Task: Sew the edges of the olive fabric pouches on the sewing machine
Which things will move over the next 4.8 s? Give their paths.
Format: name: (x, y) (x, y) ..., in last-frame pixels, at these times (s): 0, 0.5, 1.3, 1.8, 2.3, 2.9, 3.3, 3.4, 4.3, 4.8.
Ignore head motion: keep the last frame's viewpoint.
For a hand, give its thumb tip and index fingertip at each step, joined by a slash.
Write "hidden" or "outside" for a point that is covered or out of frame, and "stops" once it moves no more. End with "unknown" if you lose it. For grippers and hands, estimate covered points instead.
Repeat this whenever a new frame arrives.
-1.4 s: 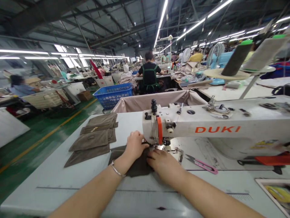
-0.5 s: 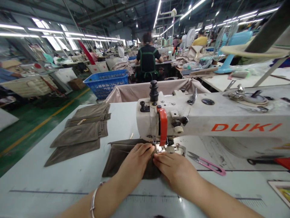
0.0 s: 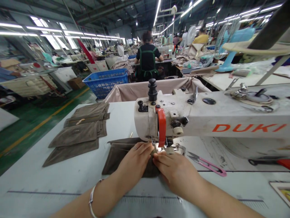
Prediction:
olive fabric pouch: (128, 158) (129, 156) (128, 157) (130, 150) (131, 146) (132, 146) (132, 145) (132, 145) (130, 134) (130, 134)
left hand: (149, 155)/(157, 151) (149, 174)/(157, 164) (151, 172)/(160, 162) (151, 163)/(158, 156) (150, 165)/(157, 163) (152, 162)/(157, 165) (153, 163)/(158, 164) (152, 163)/(157, 163) (149, 147)/(153, 148) (147, 146)/(153, 146)
right hand: (160, 167)/(152, 162) (182, 157)/(170, 154) (159, 178)/(161, 183) (157, 172)/(153, 173) (163, 174)/(157, 175) (166, 172)/(158, 170) (167, 173)/(157, 170) (167, 174)/(156, 170) (163, 169)/(155, 157) (163, 166)/(155, 159)

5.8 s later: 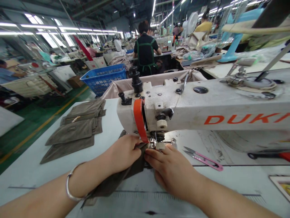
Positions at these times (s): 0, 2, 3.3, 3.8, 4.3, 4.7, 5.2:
olive fabric pouch: (120, 173) (131, 178) (131, 181) (131, 169) (131, 154) (131, 141) (129, 129)
left hand: (136, 151)/(145, 152) (103, 183)/(123, 196) outside (139, 208)/(144, 207) (142, 186)/(149, 183) (142, 168)/(149, 165) (144, 149)/(148, 149)
right hand: (155, 170)/(144, 158) (156, 193)/(145, 184) outside unknown

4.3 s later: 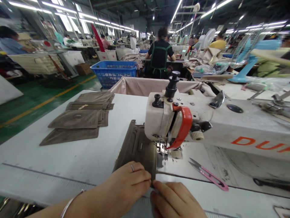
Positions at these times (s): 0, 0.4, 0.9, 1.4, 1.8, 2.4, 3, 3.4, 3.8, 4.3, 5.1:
olive fabric pouch: (137, 154) (138, 141) (138, 128) (137, 124) (138, 125) (128, 168) (130, 154) (130, 142) (133, 134) (131, 139) (130, 132)
left hand: (146, 190)/(153, 189) (147, 172)/(154, 170) (151, 152)/(154, 153) (150, 145)/(155, 144) (149, 145)/(154, 145) (154, 191)/(158, 174) (149, 175)/(159, 166) (149, 161)/(158, 155) (146, 155)/(151, 148) (152, 158)/(156, 158) (153, 145)/(155, 150)
right hand: (160, 199)/(154, 196) (160, 187)/(151, 179) (161, 170)/(155, 162) (161, 167)/(154, 160) (161, 168)/(154, 161) (171, 175)/(157, 171) (167, 170)/(154, 162) (165, 166)/(155, 152) (171, 155)/(171, 159) (162, 163)/(156, 160) (164, 156)/(157, 152)

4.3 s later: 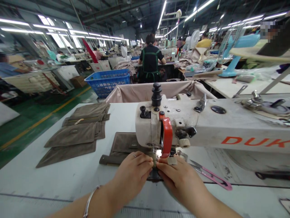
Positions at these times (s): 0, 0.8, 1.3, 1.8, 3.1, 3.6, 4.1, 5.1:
olive fabric pouch: (128, 149) (128, 142) (127, 141) (126, 142) hidden hidden hidden hidden
olive fabric pouch: (72, 134) (72, 134) (72, 134) (72, 134) (72, 134) (65, 136) (58, 209) hidden
left hand: (152, 166)/(156, 166) (151, 152)/(154, 156) (151, 152)/(154, 154) (151, 155)/(153, 156) unknown
right hand: (162, 170)/(156, 168) (164, 161)/(157, 158) (163, 161)/(155, 157) (160, 161)/(159, 161) unknown

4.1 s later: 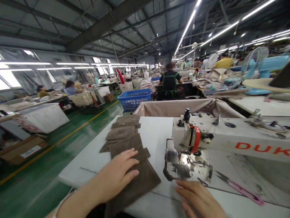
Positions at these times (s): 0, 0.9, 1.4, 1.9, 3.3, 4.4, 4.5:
olive fabric pouch: (131, 173) (174, 209) (174, 216) (163, 161) (164, 157) (164, 154) (164, 153)
left hand: (136, 170)/(138, 164) (165, 187)/(164, 179) (169, 192)/(165, 188) (175, 150)/(176, 148) (181, 188)/(184, 167) (179, 176)/(186, 170) (178, 172)/(186, 167)

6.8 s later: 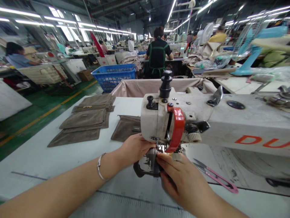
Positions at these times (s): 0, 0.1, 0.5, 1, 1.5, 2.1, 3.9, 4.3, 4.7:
olive fabric pouch: (132, 131) (132, 131) (126, 172) (137, 186) (136, 188) (138, 188) (138, 185) (138, 180) (137, 180)
left hand: (152, 146)/(156, 146) (152, 147)/(155, 147) (150, 152)/(155, 153) (140, 160)/(145, 147) (128, 164)/(133, 160) outside outside/(160, 203) outside/(154, 209) outside/(154, 208)
right hand: (165, 173)/(157, 162) (165, 173)/(157, 162) (165, 174)/(156, 163) (167, 176)/(155, 164) (162, 177)/(160, 169) outside outside outside outside

